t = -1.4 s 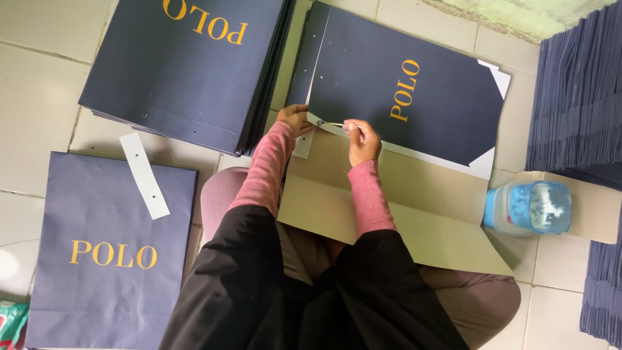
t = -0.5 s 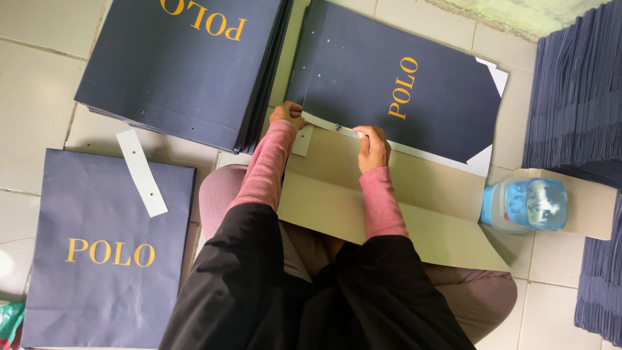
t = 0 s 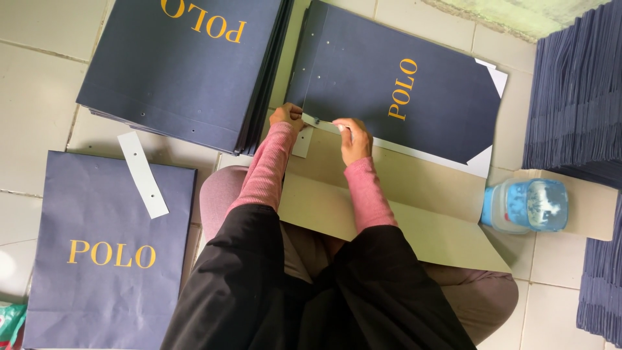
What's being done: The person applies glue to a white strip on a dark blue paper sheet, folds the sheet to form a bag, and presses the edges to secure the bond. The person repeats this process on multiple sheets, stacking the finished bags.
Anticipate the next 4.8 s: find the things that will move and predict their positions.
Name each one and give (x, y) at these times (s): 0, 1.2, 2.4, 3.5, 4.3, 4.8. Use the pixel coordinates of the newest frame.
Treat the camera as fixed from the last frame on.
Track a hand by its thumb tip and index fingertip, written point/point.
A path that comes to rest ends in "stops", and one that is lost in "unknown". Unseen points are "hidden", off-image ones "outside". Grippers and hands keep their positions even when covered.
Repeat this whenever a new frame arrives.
thin wooden glue applicator stick: (329, 122) (356, 128) (333, 124) (543, 223) (578, 223) (431, 145)
left hand: (300, 124)/(302, 113) (300, 123)/(302, 112) (299, 121)/(300, 110) (294, 126)/(286, 107) (295, 128)/(290, 108) (301, 123)/(296, 110)
right hand: (343, 126)/(334, 124) (366, 126)/(357, 125) (346, 124)/(336, 123) (554, 224)/(550, 222) (601, 235)/(594, 229) (455, 147)/(450, 144)

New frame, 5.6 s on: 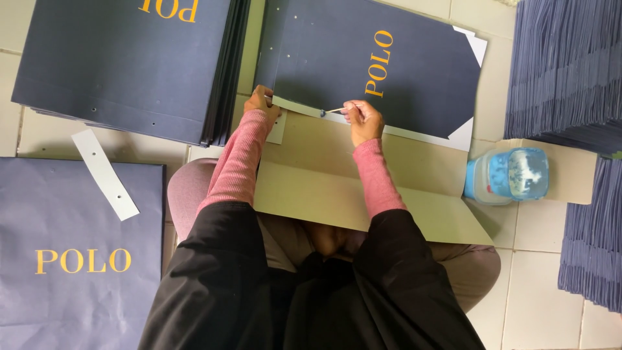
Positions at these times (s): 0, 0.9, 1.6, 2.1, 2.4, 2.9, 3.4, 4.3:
thin wooden glue applicator stick: (336, 110) (336, 108) (350, 110) (351, 110) (364, 112) (333, 110) (356, 117) (377, 121)
right hand: (349, 104)/(346, 103) (349, 102)/(343, 100) (362, 103)/(355, 104) (364, 102)/(356, 104) (376, 103)/(368, 106) (347, 104)/(339, 105) (366, 113)/(358, 114) (391, 119)/(384, 118)

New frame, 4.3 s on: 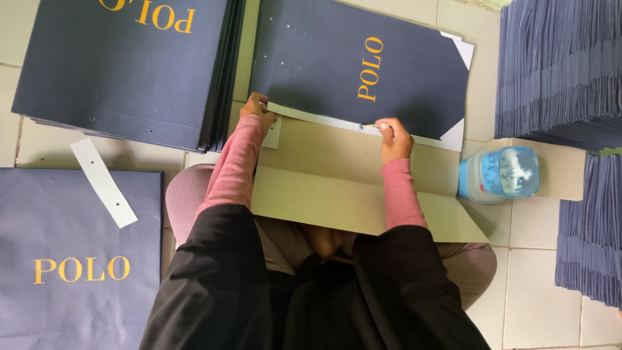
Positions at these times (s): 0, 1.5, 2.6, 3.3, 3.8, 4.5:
thin wooden glue applicator stick: (371, 125) (374, 137) (515, 176) (537, 181) (400, 124) (361, 114)
left hand: (274, 119)/(267, 105) (274, 118)/(268, 105) (289, 143)/(292, 114) (287, 142)/(291, 113) (291, 144)/(294, 117) (292, 145)/(296, 118)
right hand: (385, 123)/(378, 122) (378, 152)/(375, 142) (526, 174)/(522, 177) (557, 186)/(552, 183) (419, 121)/(414, 119) (376, 106)/(372, 107)

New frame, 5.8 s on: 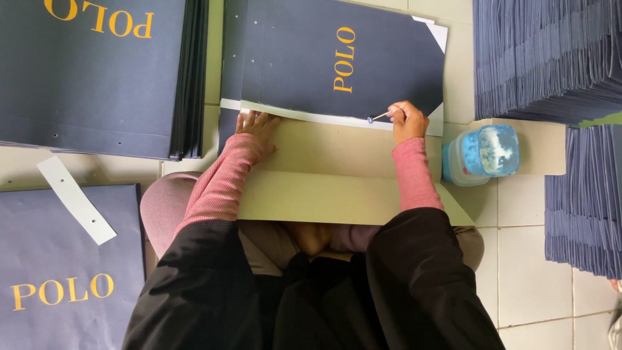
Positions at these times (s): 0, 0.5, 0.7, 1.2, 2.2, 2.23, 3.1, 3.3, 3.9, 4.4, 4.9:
thin wooden glue applicator stick: (382, 116) (344, 109) (326, 107) (364, 119) (407, 125) (421, 125) (504, 164) (511, 166) (521, 162) (407, 125) (377, 124)
right hand: (395, 106)/(389, 109) (355, 99)/(349, 101) (336, 96)/(330, 97) (378, 108)/(372, 111) (422, 129)/(416, 127) (440, 132)/(434, 128) (516, 165)/(511, 165) (524, 169)/(521, 165) (541, 169)/(539, 167) (423, 122)/(420, 121) (392, 119)/(386, 118)

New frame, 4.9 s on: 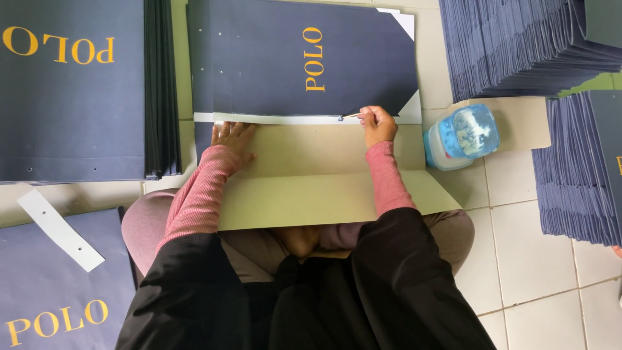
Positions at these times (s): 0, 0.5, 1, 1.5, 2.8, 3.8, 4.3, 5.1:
thin wooden glue applicator stick: (354, 116) (376, 116) (363, 115) (350, 114) (380, 120) (483, 117) (472, 120) (477, 131)
right hand: (367, 110)/(362, 109) (386, 110)/(381, 111) (375, 107)/(370, 109) (359, 107)/(354, 108) (389, 119)/(384, 119) (500, 125)/(494, 121) (479, 121)/(475, 119) (489, 129)/(482, 135)

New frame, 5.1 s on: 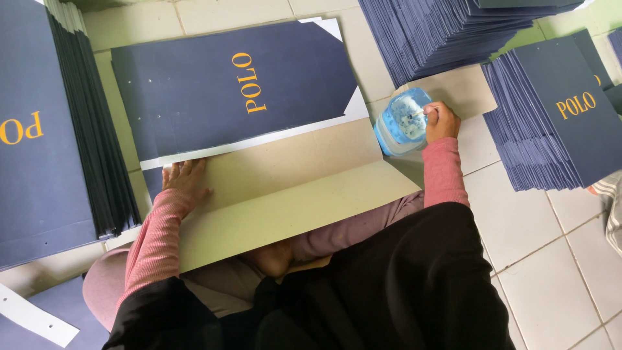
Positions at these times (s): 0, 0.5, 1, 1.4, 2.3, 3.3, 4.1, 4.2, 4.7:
thin wooden glue applicator stick: (421, 110) (427, 109) (431, 91) (336, 118) (348, 114) (319, 123) (331, 116) (343, 113) (319, 119)
right hand: (430, 105)/(426, 112) (439, 104)/(435, 106) (451, 90)/(445, 89) (350, 110)/(345, 112) (354, 107)/(352, 111) (328, 118)/(324, 121) (340, 110)/(335, 111) (353, 108)/(347, 109) (330, 112)/(324, 115)

